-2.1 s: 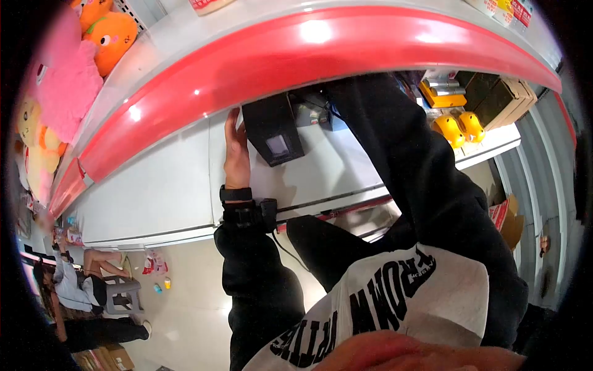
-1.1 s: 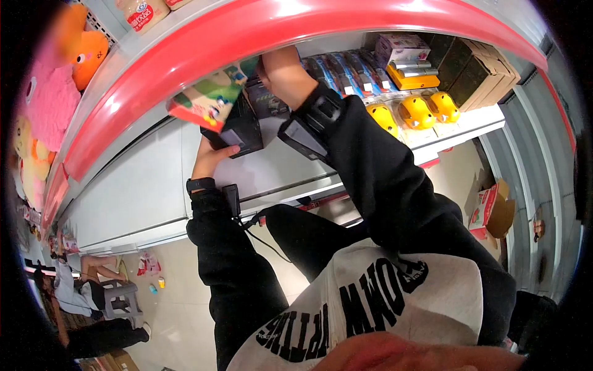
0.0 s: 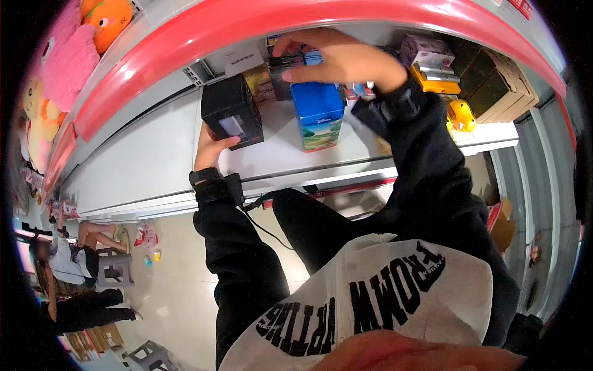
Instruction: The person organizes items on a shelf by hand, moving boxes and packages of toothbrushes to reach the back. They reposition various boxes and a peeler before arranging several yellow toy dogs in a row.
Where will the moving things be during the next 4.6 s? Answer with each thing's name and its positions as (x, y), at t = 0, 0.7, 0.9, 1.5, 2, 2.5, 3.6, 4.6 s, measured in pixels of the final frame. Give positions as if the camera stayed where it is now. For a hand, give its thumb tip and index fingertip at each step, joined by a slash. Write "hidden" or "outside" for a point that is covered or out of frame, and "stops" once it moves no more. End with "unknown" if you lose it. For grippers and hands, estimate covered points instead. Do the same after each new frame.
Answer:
black box: (232, 112) (194, 113) hidden hidden hidden hidden hidden hidden
blue box with landscape print: (318, 115) (318, 115) (318, 115) (318, 115) (318, 115) (318, 115) (266, 114) (257, 108)
yellow and white box: (248, 67) (248, 67) (248, 67) (248, 67) (248, 67) (226, 84) (244, 71) (231, 75)
left hand: (238, 141)/(222, 110) (206, 121)/(187, 112) (221, 100)/(213, 92) (240, 88)/(235, 81) (229, 106)/(225, 97) (235, 110)/(221, 86) (238, 99)/(227, 80) (236, 107)/(220, 82)
right hand: (288, 80)/(279, 52) (268, 65)/(265, 49) (302, 58)/(297, 41) (329, 61)/(323, 41) (338, 81)/(332, 55) (282, 83)/(275, 51) (279, 127)/(262, 87) (272, 127)/(269, 80)

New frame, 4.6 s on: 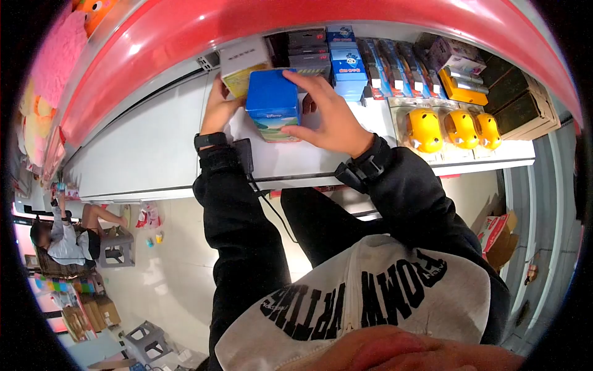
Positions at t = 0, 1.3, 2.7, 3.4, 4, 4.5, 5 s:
blue box with landscape print: (273, 105) (257, 71) (282, 48) stops
yellow and white box: (245, 65) hidden (222, 109) (257, 96) (263, 92) stops
left hand: (248, 98)/(231, 69) (228, 69)/(210, 56) (223, 136)/(211, 115) (261, 129)/(251, 105) (278, 127)/(269, 104) stops
right hand: (290, 130)/(290, 74) (272, 89)/(273, 47) (295, 95)/(301, 77) (291, 105)/(295, 89) (297, 109)/(298, 83) (293, 107)/(298, 84) (295, 104)/(297, 84)

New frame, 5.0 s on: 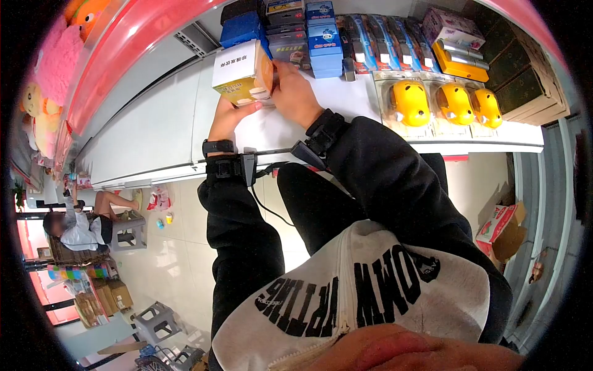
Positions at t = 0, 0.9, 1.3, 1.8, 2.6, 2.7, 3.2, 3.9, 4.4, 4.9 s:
left hand: (259, 105)/(252, 84) (261, 103)/(252, 85) (262, 104)/(253, 85) (263, 103)/(253, 83) (261, 113)/(236, 82) (261, 117)/(232, 83) (269, 124)/(235, 89) (263, 121)/(237, 89) (237, 119)/(213, 100) (283, 141)/(277, 136)
right hand: (274, 81)/(275, 63) (275, 86)/(278, 67) (276, 88)/(278, 61) (281, 87)/(281, 63) (289, 87)/(294, 64) (289, 88)/(292, 66) (306, 168)/(298, 159) (496, 350)/(471, 335) (474, 308)/(475, 275) (441, 118)/(445, 108)

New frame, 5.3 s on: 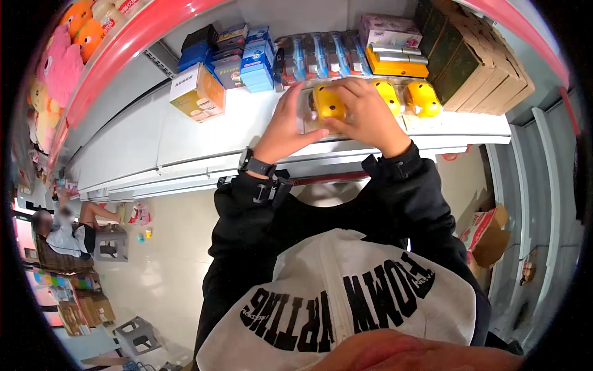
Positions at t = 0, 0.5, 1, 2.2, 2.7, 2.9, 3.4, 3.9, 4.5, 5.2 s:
right hand: (333, 118)/(334, 89) (331, 118)/(333, 93) (369, 101)/(375, 74) (369, 107)/(371, 84) (399, 92)/(406, 68) (424, 101)/(425, 80) (413, 112)/(414, 85) (381, 116)/(369, 89) (397, 111)/(396, 83) (414, 108)/(415, 92)

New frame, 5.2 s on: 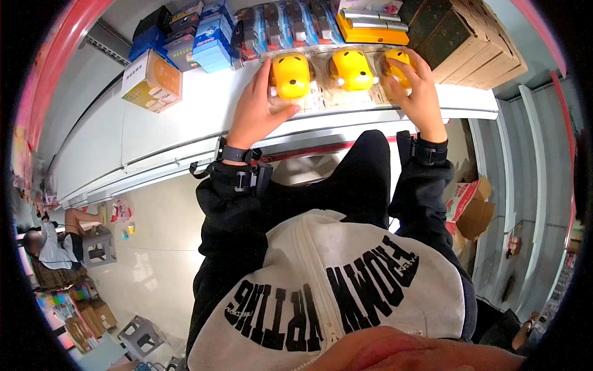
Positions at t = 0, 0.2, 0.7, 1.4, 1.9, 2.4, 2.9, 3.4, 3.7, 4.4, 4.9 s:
left hand: (298, 108)/(269, 60) (298, 108)/(268, 60) (295, 106)/(267, 60) (290, 105)/(265, 61) (289, 106)/(261, 63) (291, 107)/(260, 61) (288, 109)/(253, 59) (281, 127)/(272, 136) (290, 147)/(275, 163) (237, 69)/(233, 51) (236, 57)/(234, 58)
right hand: (393, 79)/(394, 62) (391, 79)/(393, 63) (338, 86)/(342, 55) (337, 85)/(337, 59) (344, 88)/(343, 56) (381, 67)/(389, 51) (383, 70)/(389, 53) (354, 113)/(362, 119) (318, 147)/(331, 152) (332, 118)/(345, 125) (329, 109)/(346, 119)

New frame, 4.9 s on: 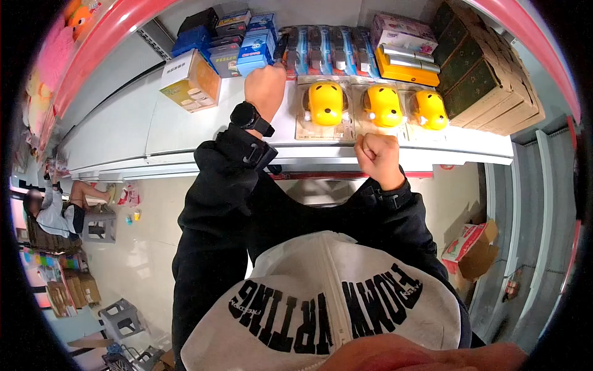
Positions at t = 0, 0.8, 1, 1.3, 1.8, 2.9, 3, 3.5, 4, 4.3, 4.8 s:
left hand: (278, 75)/(276, 76) (283, 70)/(283, 72) (288, 67)/(287, 70) (290, 66)/(289, 69) (293, 70)/(292, 73) (293, 91)/(284, 77) (290, 95)/(277, 85) (273, 103)/(261, 111) (269, 100)/(258, 109) (267, 99)/(257, 108) (267, 96)/(253, 107)

